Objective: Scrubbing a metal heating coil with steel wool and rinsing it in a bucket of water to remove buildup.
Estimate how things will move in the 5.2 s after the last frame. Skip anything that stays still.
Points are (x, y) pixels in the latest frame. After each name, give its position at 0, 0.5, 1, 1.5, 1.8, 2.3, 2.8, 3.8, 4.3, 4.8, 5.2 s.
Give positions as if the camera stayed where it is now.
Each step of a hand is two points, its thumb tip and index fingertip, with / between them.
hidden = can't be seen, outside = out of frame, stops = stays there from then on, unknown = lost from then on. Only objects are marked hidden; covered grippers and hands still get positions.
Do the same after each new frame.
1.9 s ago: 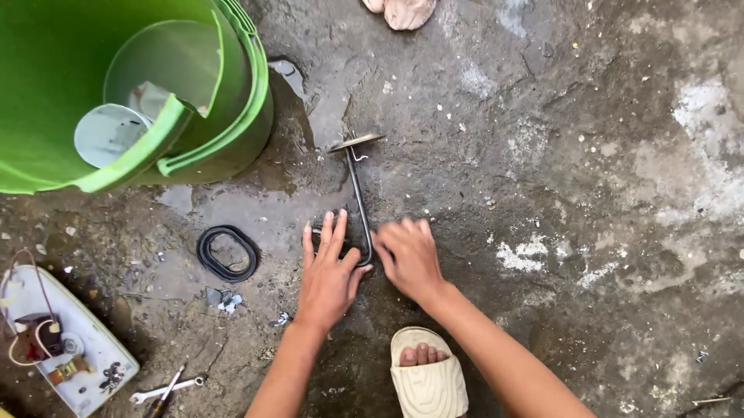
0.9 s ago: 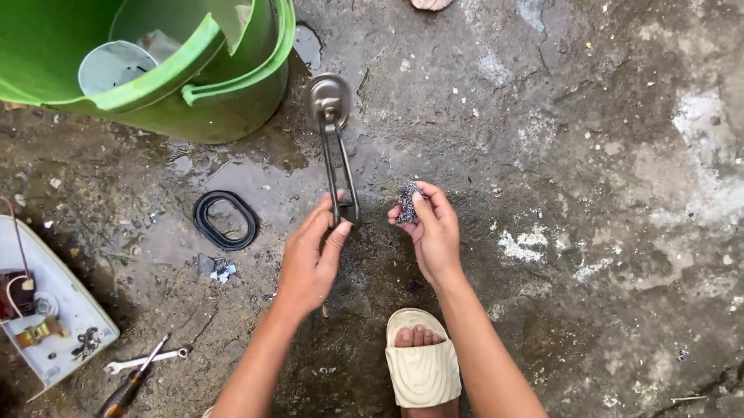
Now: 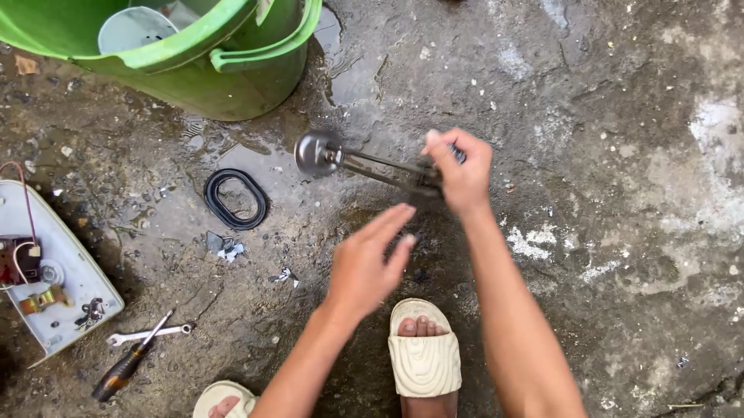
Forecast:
metal heating coil with oval flange: (374, 168) (377, 150) (391, 187) (375, 206) (377, 194) (387, 197) stops
steel wool scrubber: (453, 156) (453, 71) (415, 175) (380, 181) (413, 134) (391, 180) (388, 183) (384, 184) (400, 170) (402, 171) (388, 198)
left hand: (407, 241)/(410, 211) (340, 198)/(326, 167) (391, 246)/(391, 232) (359, 243)/(333, 172) (363, 225)/(336, 220) (371, 239)/(349, 238) (370, 231)/(349, 218) (372, 228)/(354, 213) stops
right hand: (428, 134)/(426, 153) (463, 42)/(443, 51) (425, 158)/(415, 148) (360, 189)/(354, 196) (384, 120)/(373, 122) (381, 180)/(380, 169) (384, 191)/(388, 180) (384, 191)/(382, 181) (396, 173)/(400, 169) (391, 171)/(395, 172) (374, 200)/(378, 200)

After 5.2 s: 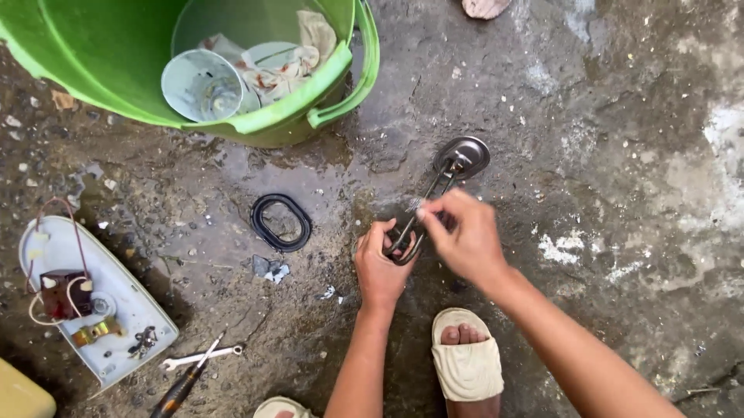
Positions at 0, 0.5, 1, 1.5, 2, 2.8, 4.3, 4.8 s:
metal heating coil with oval flange: (428, 207) (427, 207) (423, 205) (424, 207) (422, 201) (425, 200) (159, 318) hidden
steel wool scrubber: (435, 214) (442, 202) (436, 187) (440, 190) (437, 188) (442, 187) outside hidden
left hand: (412, 238)/(395, 227) (413, 239)/(396, 228) (410, 239)/(395, 227) (412, 238)/(396, 229) (411, 234)/(395, 224) (413, 236)/(396, 226) (153, 379)/(135, 360) unknown
right hand: (421, 216)/(425, 216) (432, 191)/(435, 202) (430, 187)/(433, 193) (431, 191)/(432, 192) (427, 186)/(430, 190) (431, 188)/(438, 195) (160, 30)/(172, 33) (237, 57)/(260, 53)

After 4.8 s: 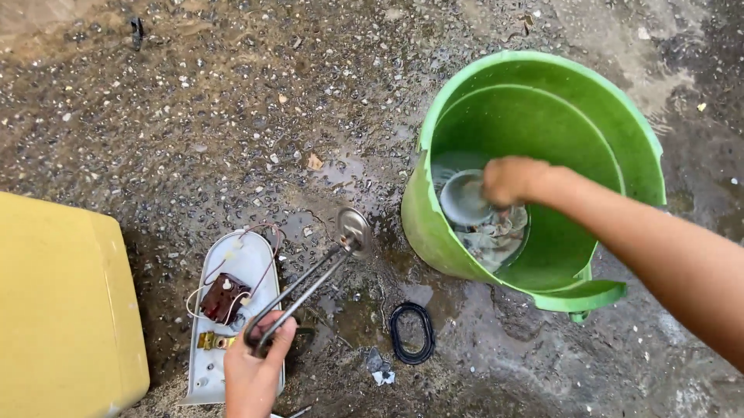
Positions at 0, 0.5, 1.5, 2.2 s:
metal heating coil with oval flange: hidden hidden (358, 347) (361, 375)
white plastic cup: (467, 197) (487, 196) (407, 268) (395, 307)
right hand: (478, 217)/(488, 220) (476, 184)/(489, 196) (483, 253)/(459, 199) (445, 297)/(438, 232)

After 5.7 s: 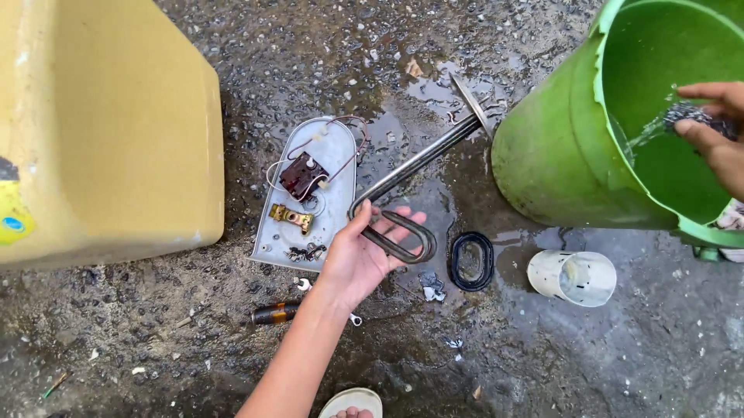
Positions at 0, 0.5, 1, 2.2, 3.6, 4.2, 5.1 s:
metal heating coil with oval flange: (407, 172) (439, 198) (450, 230) (427, 277) (456, 280) (557, 334) (594, 383)
steel wool scrubber: (693, 118) (537, 289) (476, 261) (468, 290) (508, 361) outside outside
left hand: (364, 202)/(386, 208) (399, 238)/(424, 242) (421, 286)/(452, 297) (432, 242)/(418, 254) (459, 249)/(471, 235) (613, 294)/(582, 253) (738, 361)/(721, 329)
right hand: (685, 128)/(689, 91) (554, 281)/(535, 245) (453, 249)/(446, 246) (443, 270)/(433, 292) (465, 364)/(467, 356) outside outside

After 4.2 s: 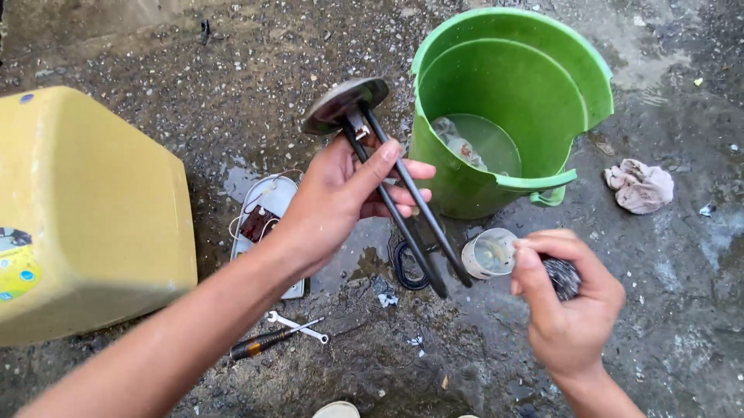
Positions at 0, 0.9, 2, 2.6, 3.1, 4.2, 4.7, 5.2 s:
metal heating coil with oval flange: (398, 195) (422, 213) (405, 203) (418, 203) (419, 211) (472, 303) (452, 262) (468, 248)
steel wool scrubber: (558, 279) (487, 255) (497, 282) (532, 271) (445, 328) (519, 336) (481, 293) (509, 278)
left hand: (394, 147)/(403, 149) (456, 158)/(470, 158) (397, 127)/(440, 96) (387, 144)/(419, 117) (388, 175)/(410, 138) (482, 221)/(484, 274) (476, 243)/(449, 232) (498, 236)/(478, 230)
right hand: (514, 258)/(511, 248) (451, 283)/(447, 272) (482, 249)/(460, 219) (511, 259)/(521, 229) (414, 333)/(426, 305) (502, 319)/(492, 308) (502, 278)/(488, 265) (497, 270)/(499, 256)

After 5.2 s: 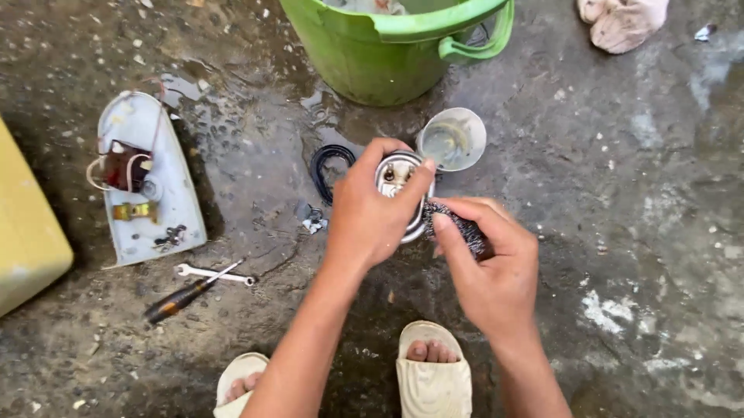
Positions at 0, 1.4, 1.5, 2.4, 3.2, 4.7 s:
metal heating coil with oval flange: (402, 195) (423, 191) (419, 185) (418, 167) (418, 169) (424, 193)
steel wool scrubber: (457, 230) (482, 173) (480, 205) (486, 192) (485, 192) (496, 200)
left hand: (437, 174)/(416, 162) (436, 154)/(428, 157) (438, 152)/(427, 156) (436, 135)/(424, 143) (437, 137)/(426, 141) (423, 173)/(404, 176)
right hand: (442, 220)/(442, 202) (457, 177)/(459, 181) (455, 191)/(456, 197) (449, 185)/(454, 188) (451, 181)/(452, 184) (493, 226)/(517, 172)

